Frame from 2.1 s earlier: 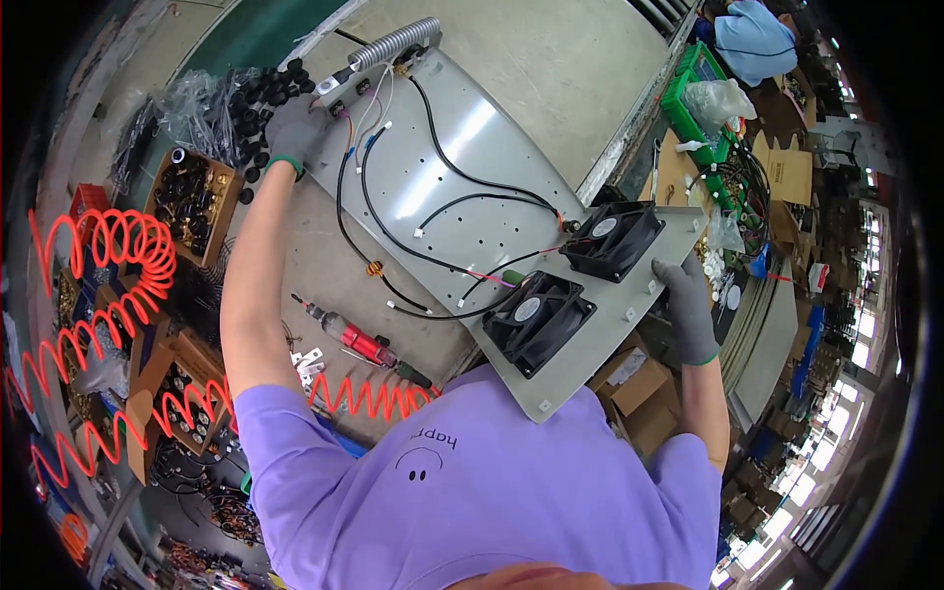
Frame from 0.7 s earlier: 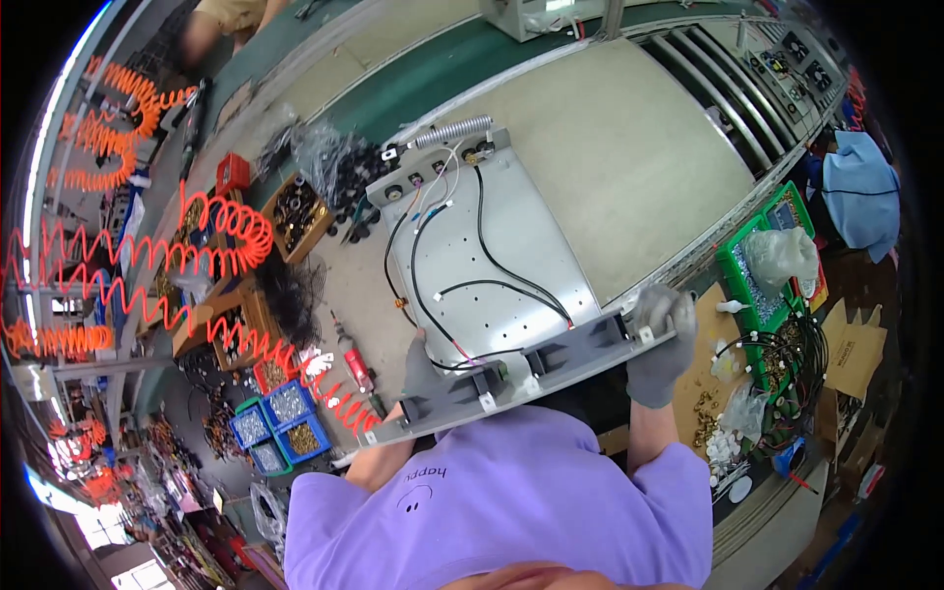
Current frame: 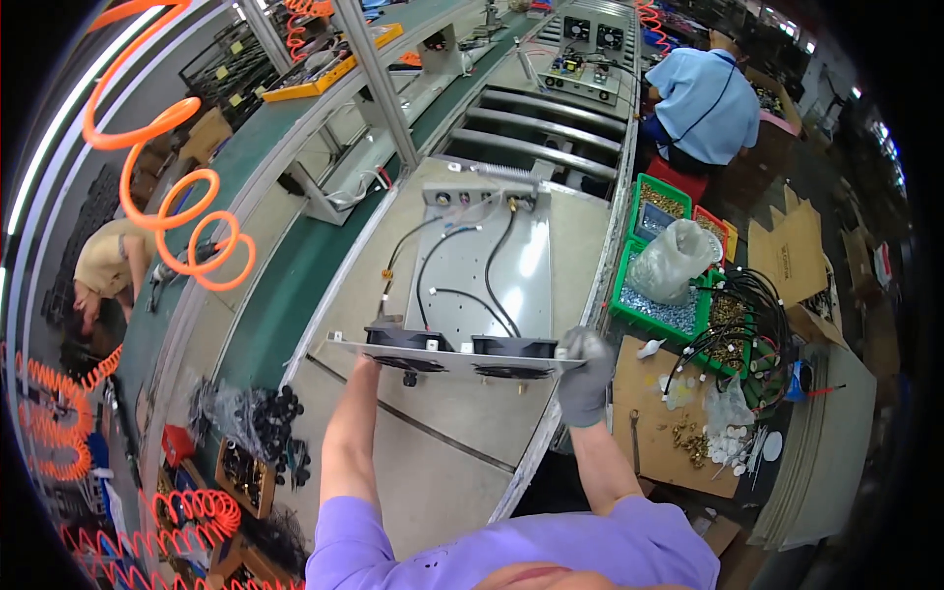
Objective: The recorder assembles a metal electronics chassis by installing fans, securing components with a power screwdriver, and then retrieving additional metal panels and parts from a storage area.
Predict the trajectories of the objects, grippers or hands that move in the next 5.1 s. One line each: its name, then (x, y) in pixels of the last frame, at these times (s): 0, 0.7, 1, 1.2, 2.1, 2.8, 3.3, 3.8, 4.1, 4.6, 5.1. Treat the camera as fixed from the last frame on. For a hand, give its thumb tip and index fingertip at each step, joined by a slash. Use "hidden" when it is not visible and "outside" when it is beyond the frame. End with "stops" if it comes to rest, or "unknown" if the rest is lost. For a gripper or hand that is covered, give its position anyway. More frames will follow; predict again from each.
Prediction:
metal chassis with two fans and wires: (472, 280) (476, 279) (468, 286) (468, 286) (468, 286) (471, 285) (493, 293) (480, 256) (485, 258) (474, 264) (460, 272)
left hand: (394, 315)/(402, 313) (387, 428)/(390, 420) (418, 513)/(412, 500) (423, 536)/(419, 526) outside (354, 366)/(337, 333) (465, 457)/(458, 448) (582, 345)/(579, 317) (408, 308)/(394, 299) (358, 307)/(352, 314) (446, 396)/(453, 396)
right hand: (588, 337)/(577, 362) (562, 343)/(555, 366) (573, 356)/(562, 362) (537, 399)/(530, 400) (471, 445)/(467, 439) (552, 332)/(541, 348) (637, 275)/(641, 300) (573, 116)/(574, 139) (573, 132)/(577, 138) (575, 166)/(575, 164) (496, 128)/(491, 123)

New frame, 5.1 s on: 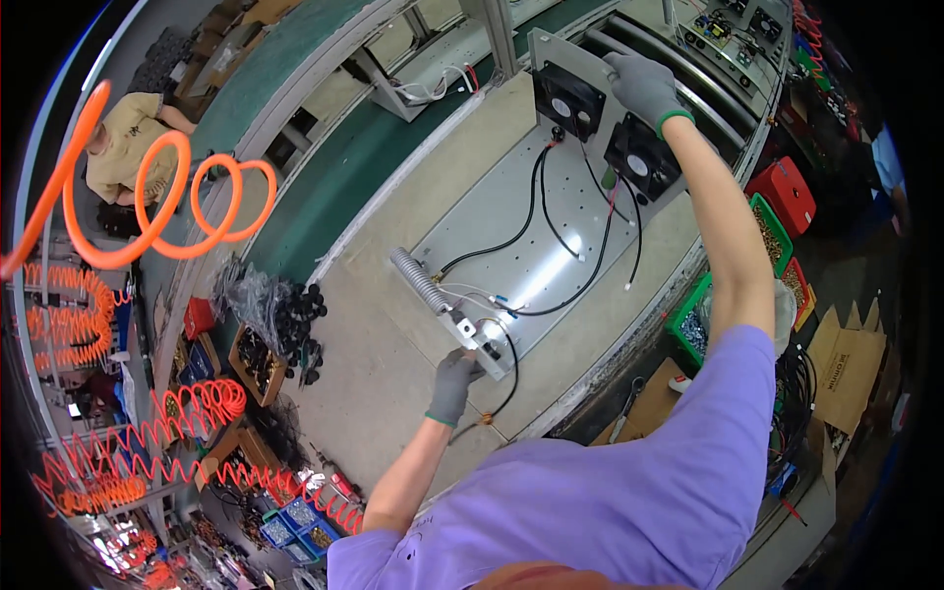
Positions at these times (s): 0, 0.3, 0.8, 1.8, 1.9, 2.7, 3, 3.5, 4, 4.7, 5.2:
left hand: (469, 351)/(477, 350) (468, 371)/(468, 361) (424, 464)/(432, 457) (437, 577)/(435, 572) (438, 583)/(438, 579) (541, 578)/(541, 577) outside outside outside outside outside
right hand: (616, 78)/(611, 69) (633, 120)/(643, 99) (563, 327)/(562, 320) (314, 573)/(311, 578) (315, 583)/(313, 582) outside outside outside outside outside outside

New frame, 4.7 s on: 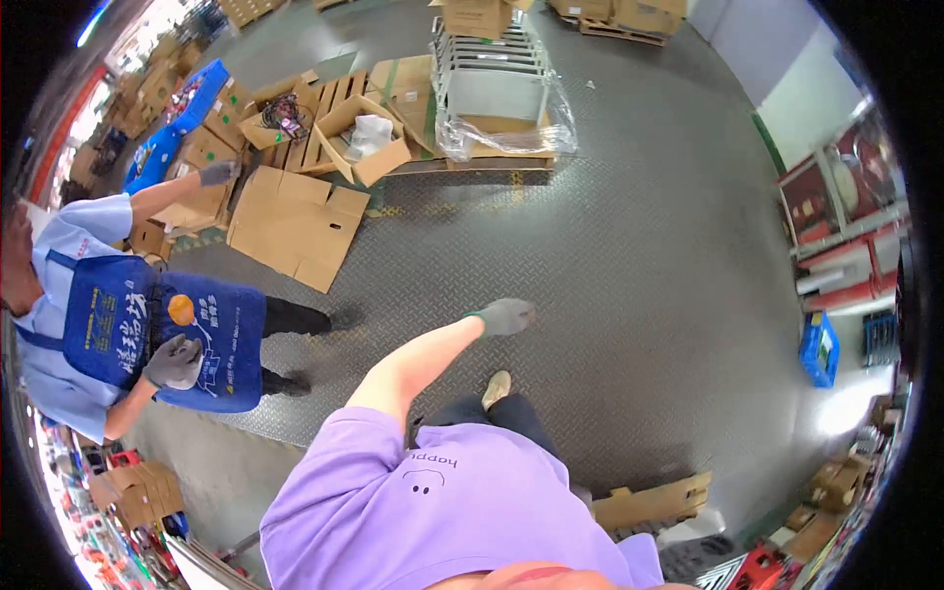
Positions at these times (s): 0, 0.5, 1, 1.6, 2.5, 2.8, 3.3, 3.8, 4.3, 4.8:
bent grey metal panel with two fan holes: (496, 97) (496, 97) (496, 97) (496, 97) (496, 101) (502, 82) (558, 74) (541, 152) (377, 281) (320, 317)
bent grey metal panel with two fan holes: (494, 71) (494, 71) (494, 71) (494, 71) (494, 71) (492, 83) (511, 87) (511, 87) (545, 126) (612, 342)
clear plastic wrap: (509, 143) (509, 143) (503, 144) (454, 174) outside stops
left hand: (519, 318)/(522, 316) (399, 229)/(395, 236) (470, 125)/(471, 124) (374, 161)/(369, 163) (444, 83)/(444, 80) (479, 86)/(484, 84) (507, 78)/(504, 75) (506, 58)/(508, 58) (550, 93)/(552, 90) (627, 298)/(629, 301)
right hand: (568, 475)/(574, 471) (601, 208)/(598, 210) (571, 136)/(570, 142) (519, 118)/(521, 125) (469, 98)/(475, 100) (499, 76)/(506, 81) (529, 56)/(538, 64) (548, 152)/(562, 170) (340, 313)/(342, 341) (246, 314)/(244, 340)

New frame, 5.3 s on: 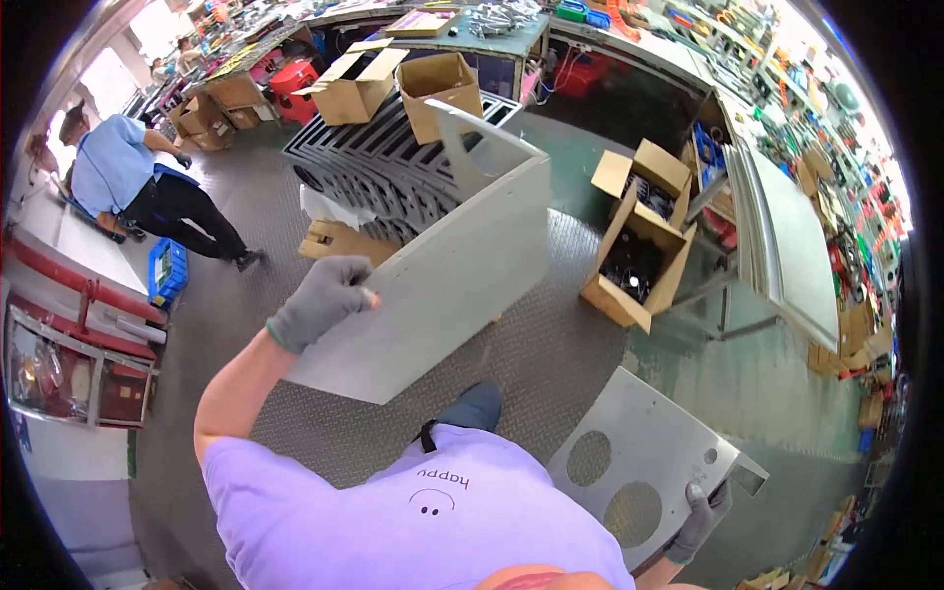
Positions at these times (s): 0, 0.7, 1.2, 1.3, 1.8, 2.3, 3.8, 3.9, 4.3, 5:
bent grey metal panel with two fan holes: (649, 465) (667, 145) (628, 79) (623, 77) (601, 53) (586, 51) (562, 45) (566, 45) (570, 41) (581, 49)
bent grey metal panel with two fan holes: (435, 273) (538, 97) (483, 72) (474, 74) (451, 94) (451, 94) (471, 104) (457, 116) (438, 141) (435, 110)
open cardboard box with green sticker: (440, 91) (440, 91) (440, 91) (440, 91) (407, 101) (375, 105) (334, 336) stops
left hand: (375, 303)/(366, 299) (508, 100)/(501, 99) (459, 72)/(448, 69) (451, 75)/(442, 72) (388, 91)/(379, 104) (360, 75)/(355, 84) (426, 159)/(429, 162) (404, 159)/(401, 163) (390, 186)/(385, 188) (555, 83)/(559, 95)
right hand: (695, 488)/(710, 455) (700, 164)/(696, 160) (660, 87)/(654, 88) (655, 84)/(650, 84) (634, 57)/(630, 58) (619, 51)/(615, 52) (600, 48)/(593, 49) (601, 47)/(595, 49) (606, 44)/(601, 46) (632, 58)/(631, 62)

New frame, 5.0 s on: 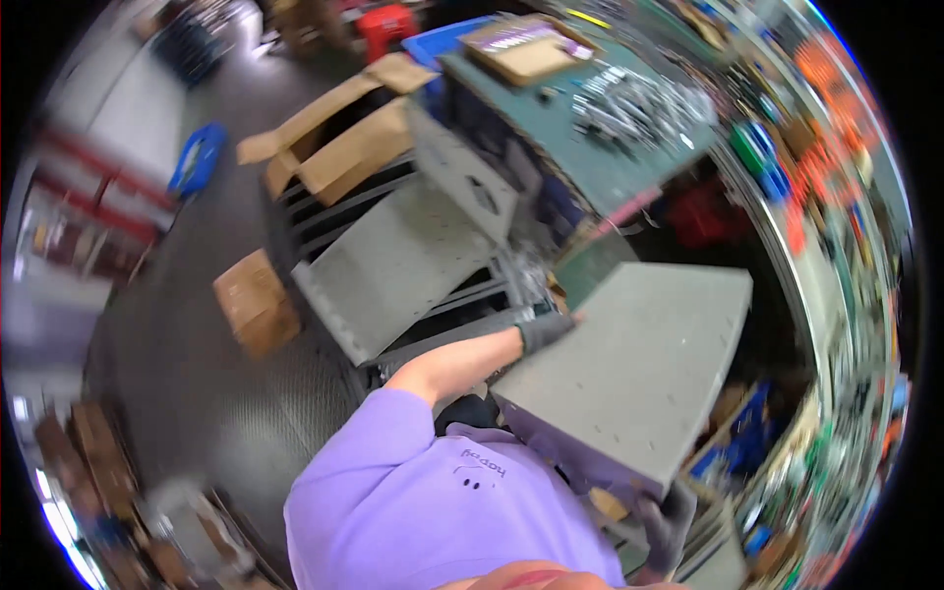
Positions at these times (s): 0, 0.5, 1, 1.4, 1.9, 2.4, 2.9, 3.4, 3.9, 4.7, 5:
bent grey metal panel with two fan holes: (634, 369) (670, 361) (587, 344) (290, 383) (312, 368) (354, 333) (353, 285) (336, 275) (336, 275) (336, 275) hidden
open cardboard box with green sticker: (258, 302) (258, 302) (258, 302) (258, 302) (258, 302) (258, 302) (258, 302) (258, 302) (258, 302) (258, 302) (274, 364)
left hand: (590, 316)/(585, 330) (635, 312)/(647, 277) (441, 343)/(456, 281) (224, 324)/(234, 295) (207, 379)/(220, 351) (280, 389)/(276, 378) (304, 348)/(300, 337) (308, 356)/(305, 351) (329, 491)/(336, 491) (258, 417)/(263, 419) (252, 384)/(263, 383)
right hand: (647, 499)/(654, 480) (775, 456)/(759, 435) (742, 378)/(759, 364) (376, 447)/(331, 430) (377, 413)/(333, 414) (387, 336)/(371, 311) (460, 174)/(464, 160) (377, 317)/(370, 309) (291, 436)/(290, 428) (271, 333)/(287, 334) (268, 317)/(276, 323)

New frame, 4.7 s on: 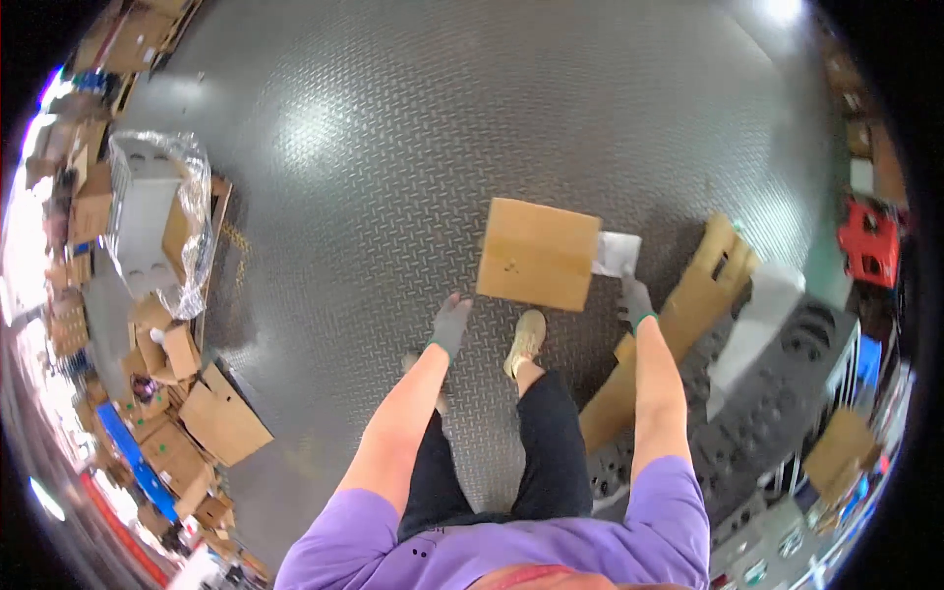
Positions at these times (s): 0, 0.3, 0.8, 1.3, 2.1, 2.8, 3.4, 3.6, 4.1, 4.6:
open cardboard box with green sticker: (537, 254) (528, 259) (404, 281) (225, 343) (206, 271) (221, 287) (148, 300) (139, 308) (158, 304) (172, 342)
flattened cardboard sheet with handle slot: (224, 414) (224, 414) (224, 414) (224, 414) (224, 414) (215, 422) (170, 484) (149, 513) (70, 493) (60, 374)
white paper slip: (617, 254) (602, 271) (465, 224) (217, 272) hidden hidden hidden hidden hidden hidden
left hand: (447, 308)/(438, 301) (475, 232)/(480, 240) (359, 310)/(389, 309) (236, 391)/(250, 379) (228, 404)/(233, 399) (231, 429)/(231, 426) (184, 516)/(184, 511) (159, 543)/(161, 543) unknown
right hand: (599, 268)/(596, 281) (602, 222)/(591, 233) (487, 275)/(482, 251) (268, 301)/(264, 298) (194, 258)/(202, 252) (175, 292)/(179, 283) (116, 302)/(119, 296) (116, 302)/(120, 299) (159, 303)/(161, 301) (175, 396)/(180, 397)

